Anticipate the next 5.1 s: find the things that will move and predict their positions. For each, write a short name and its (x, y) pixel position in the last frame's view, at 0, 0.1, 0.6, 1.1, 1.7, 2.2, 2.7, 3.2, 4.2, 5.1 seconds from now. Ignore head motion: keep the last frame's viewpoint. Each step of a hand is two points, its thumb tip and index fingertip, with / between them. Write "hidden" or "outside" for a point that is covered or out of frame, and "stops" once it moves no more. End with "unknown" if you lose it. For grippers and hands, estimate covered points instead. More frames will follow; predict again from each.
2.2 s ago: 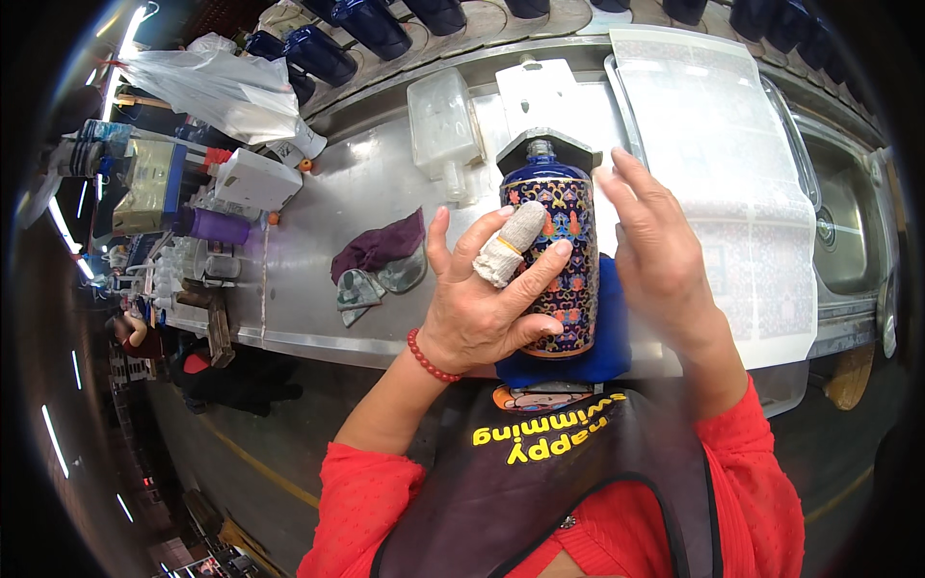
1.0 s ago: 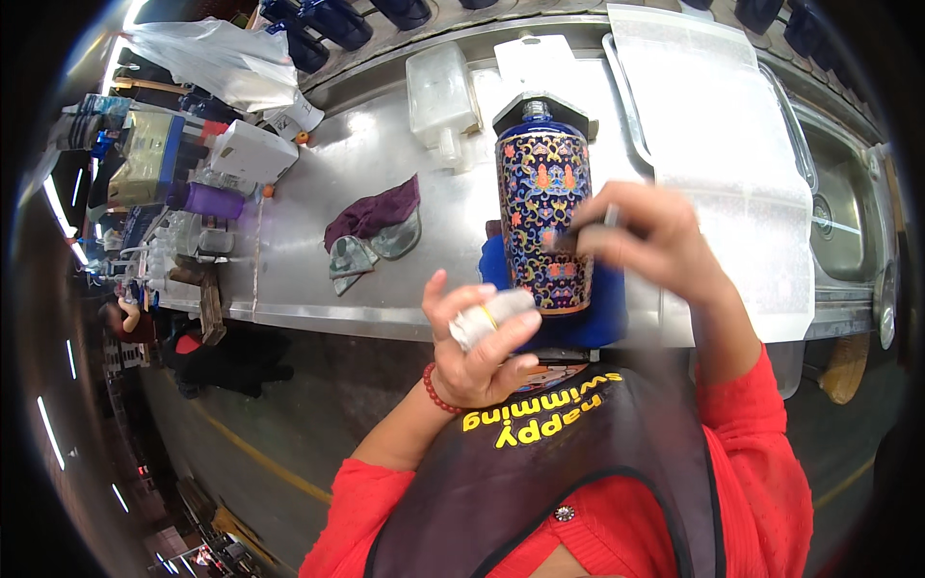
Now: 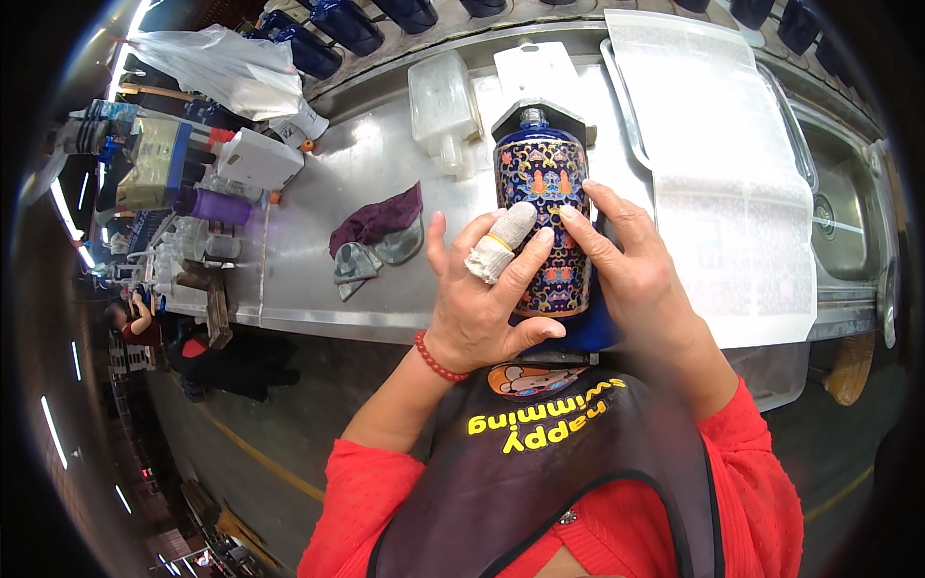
black scraper with pale edge: hidden hidden (609, 235) (610, 255) (613, 249) (616, 243) (585, 241) (578, 232) (616, 271) (616, 239)
left hand: (567, 336)/(544, 233) (566, 336)/(543, 232) (564, 343)/(549, 257) (566, 334)/(550, 257) (574, 314)/(554, 244) (577, 314)/(555, 244) (564, 332)/(549, 267) (549, 321)/(531, 237) (558, 322)/(542, 255) (571, 331)/(561, 261)
right hand: (597, 252)/(567, 209) (597, 252)/(566, 208) (599, 259)/(567, 216) (605, 280)/(570, 239) (627, 258)/(605, 212) (625, 256)/(614, 211) (591, 241)/(595, 211) (591, 254)/(593, 228) (620, 277)/(617, 261) (607, 227)/(609, 214)

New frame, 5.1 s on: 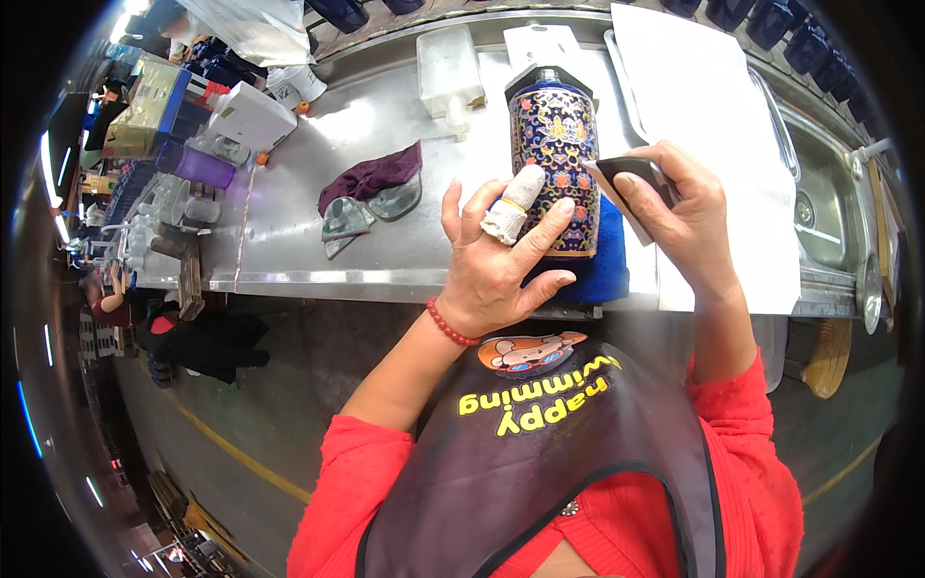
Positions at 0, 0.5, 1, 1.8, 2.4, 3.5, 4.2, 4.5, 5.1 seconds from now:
black scraper with pale edge: (626, 186) (590, 288) (615, 222) (627, 228) (572, 246) (599, 247) (597, 252) (587, 253) (598, 252)
left hand: (576, 281)/(569, 211) (565, 267)/(545, 187) (559, 275)/(557, 222) (551, 288)/(540, 229) (561, 265)/(520, 179) (560, 260)/(536, 177) (557, 260)/(511, 174) (563, 264)/(519, 176) (563, 266)/(511, 173)
right hand: (619, 175)/(619, 164) (600, 298)/(597, 280) (610, 216)/(612, 210) (628, 210)/(626, 204) (587, 241)/(594, 208) (606, 238)/(611, 210) (611, 243)/(614, 223) (603, 244)/(604, 219) (605, 249)/(609, 227)

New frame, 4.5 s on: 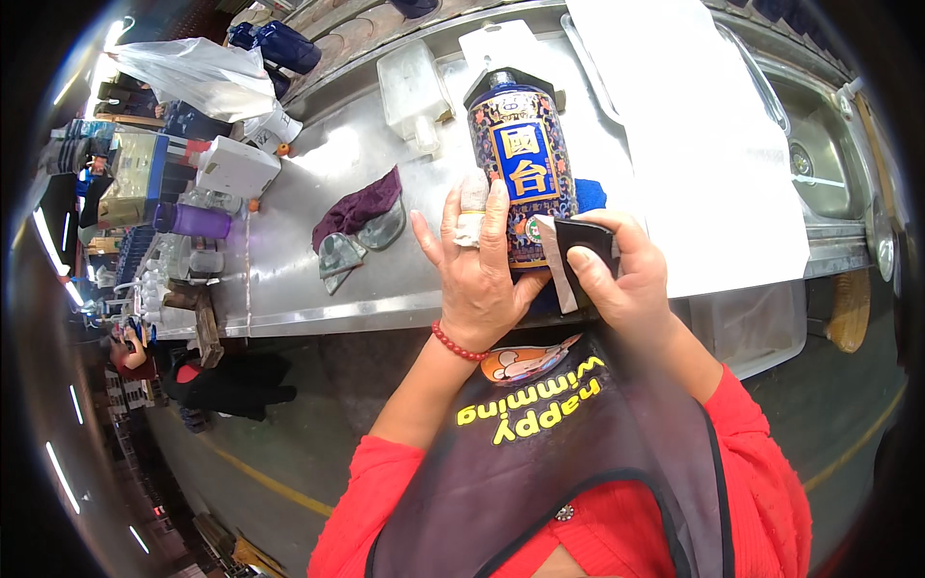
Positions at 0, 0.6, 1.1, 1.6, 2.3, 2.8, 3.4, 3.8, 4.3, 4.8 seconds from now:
black scraper with pale edge: (572, 254) (584, 251) (583, 262) (535, 123) (511, 145) (540, 98) (522, 136) (539, 105) (590, 110) (578, 148)
left hand: (553, 267)/(489, 188) (552, 270)/(480, 187) (553, 270)/(477, 186) (559, 267)/(482, 192) (559, 270)/(493, 205) (561, 270)/(493, 199) (561, 273)/(490, 201) (560, 274)/(492, 202) (547, 276)/(504, 170) (493, 138)/(500, 80)
right hand: (587, 243)/(586, 216) (591, 247)/(593, 223) (591, 256)/(588, 233) (541, 163)/(535, 148) (533, 140)/(518, 133) (554, 143)/(529, 131) (543, 152)/(533, 136) (549, 134)/(526, 126) (595, 129)/(587, 117) (585, 155)/(574, 140)

